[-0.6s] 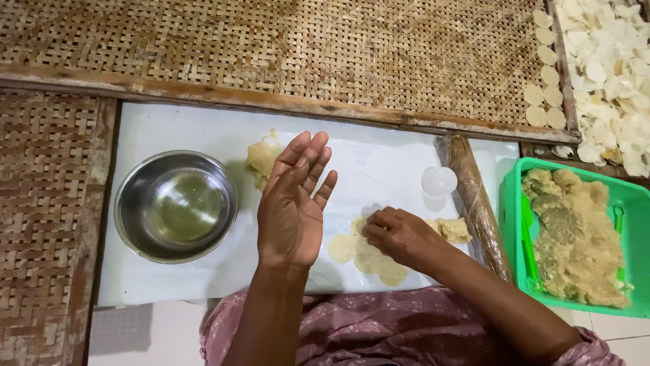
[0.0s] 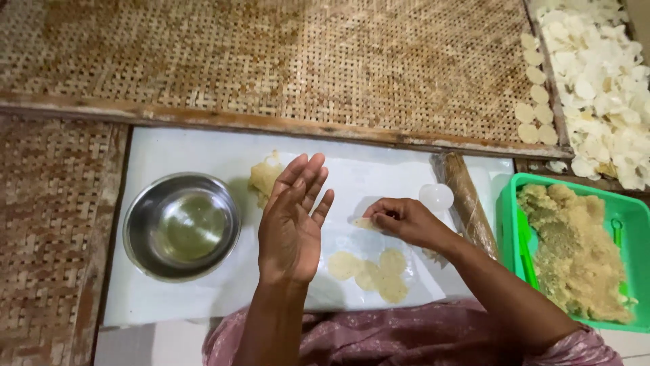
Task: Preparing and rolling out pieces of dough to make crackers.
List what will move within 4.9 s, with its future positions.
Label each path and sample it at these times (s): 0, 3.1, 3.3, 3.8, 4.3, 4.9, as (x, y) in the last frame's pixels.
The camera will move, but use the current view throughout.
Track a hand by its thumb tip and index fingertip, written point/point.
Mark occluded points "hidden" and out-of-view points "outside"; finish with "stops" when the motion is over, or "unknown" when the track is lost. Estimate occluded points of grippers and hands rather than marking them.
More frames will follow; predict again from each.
thin round dough disc: (365, 222) (505, 83) stops
right hand: (378, 222)/(371, 222) (552, 113)/(549, 101) (501, 127)/(503, 121) (357, 214)/(349, 217) (348, 249)/(347, 246) (352, 252)/(353, 242)

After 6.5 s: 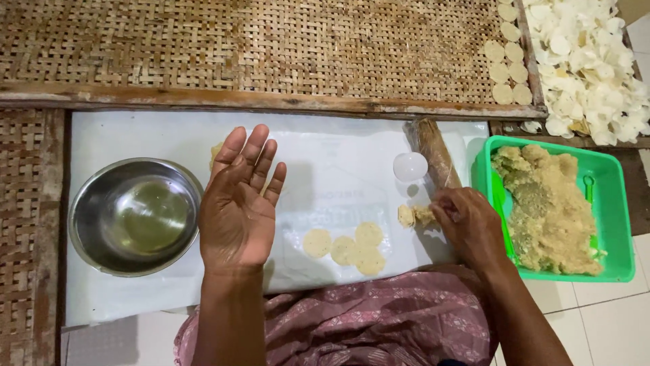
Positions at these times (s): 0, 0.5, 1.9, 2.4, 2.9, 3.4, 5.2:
thin round dough disc: (370, 261) (370, 261) (380, 256) (433, 242) (446, 241) (448, 235) (524, 39)
left hand: (242, 160)/(240, 131) (241, 163)/(239, 131) (242, 169)/(245, 135) (244, 173)/(246, 135) (409, 246)/(427, 217) (414, 232)/(418, 227) unknown
right hand: (433, 209)/(437, 201) (430, 208)/(437, 199) (385, 264)/(381, 257) (458, 244)/(443, 240) (470, 236)/(456, 233) (470, 228)/(456, 223) (525, 58)/(526, 46)

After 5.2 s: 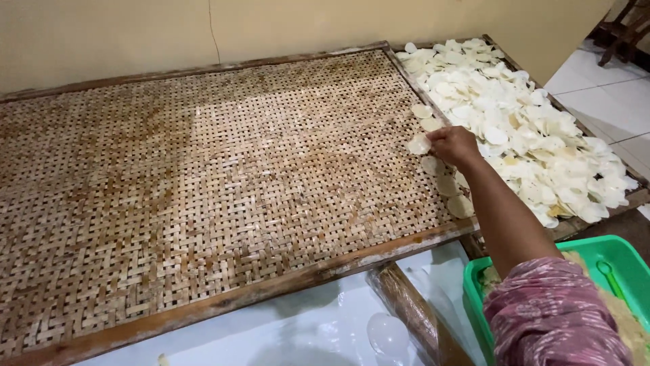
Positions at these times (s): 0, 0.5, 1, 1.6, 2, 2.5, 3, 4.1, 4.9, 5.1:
right hand: (431, 151)/(426, 142) (435, 145)/(431, 142) (465, 168)/(451, 155) outside/(440, 361) outside outside outside outside outside outside

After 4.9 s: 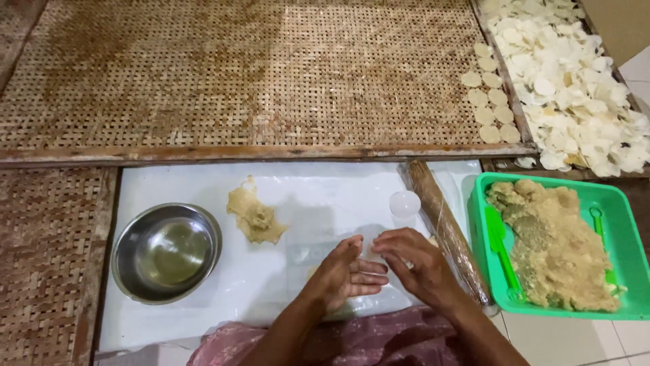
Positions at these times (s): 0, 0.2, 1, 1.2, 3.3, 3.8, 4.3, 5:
thin round dough disc: (368, 249) (362, 250) (363, 241) (364, 242) (475, 50) (473, 47) (457, 61) (457, 61)
thin round dough disc: (348, 284) (348, 284) (348, 284) (348, 284) hidden hidden hidden (326, 278)
left hand: (356, 243)/(362, 238) (346, 237)/(347, 226) (345, 233)/(351, 211) (346, 236)/(355, 216) unknown
right hand: (383, 259)/(376, 251) (382, 268)/(372, 262) (387, 247)/(386, 214) (384, 250)/(386, 217) (489, 51)/(484, 38) (487, 50)/(480, 39) (489, 69)/(482, 54) (338, 277)/(345, 271)

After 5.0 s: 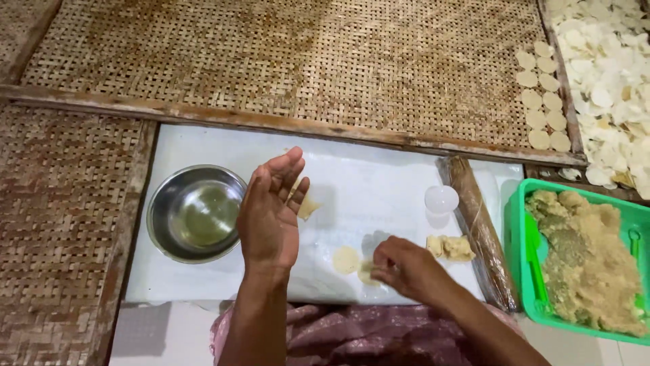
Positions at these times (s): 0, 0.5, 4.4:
left hand: (260, 173)/(284, 160) (270, 174)/(289, 164) (239, 218)/(245, 208)
right hand: (375, 273)/(384, 269) (366, 279)/(361, 260) (506, 62)/(496, 46)

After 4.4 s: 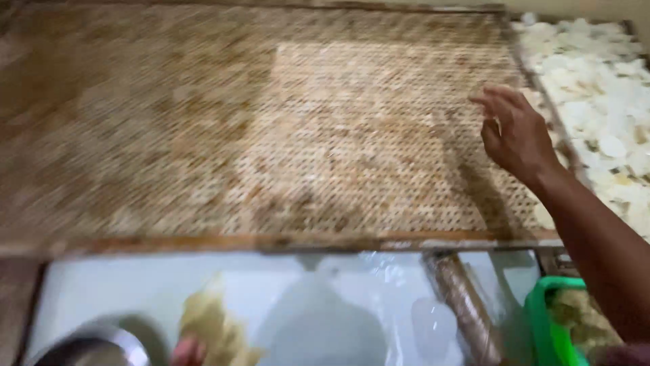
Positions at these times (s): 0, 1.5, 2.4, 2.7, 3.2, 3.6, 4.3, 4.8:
thin round dough disc: hidden outside (485, 236) (482, 219) (502, 218) (505, 216) (500, 215) (511, 228)
left hand: (177, 358)/(186, 339) outside (204, 359)/(214, 328) outside/(211, 337) outside/(211, 344) (205, 364)/(217, 337) stops
right hand: (489, 120)/(473, 100) outside (501, 226)/(490, 206) (506, 217)/(494, 198) (531, 219)/(515, 200) (519, 203)/(511, 186) (527, 212)/(515, 195) (519, 215)/(519, 226)

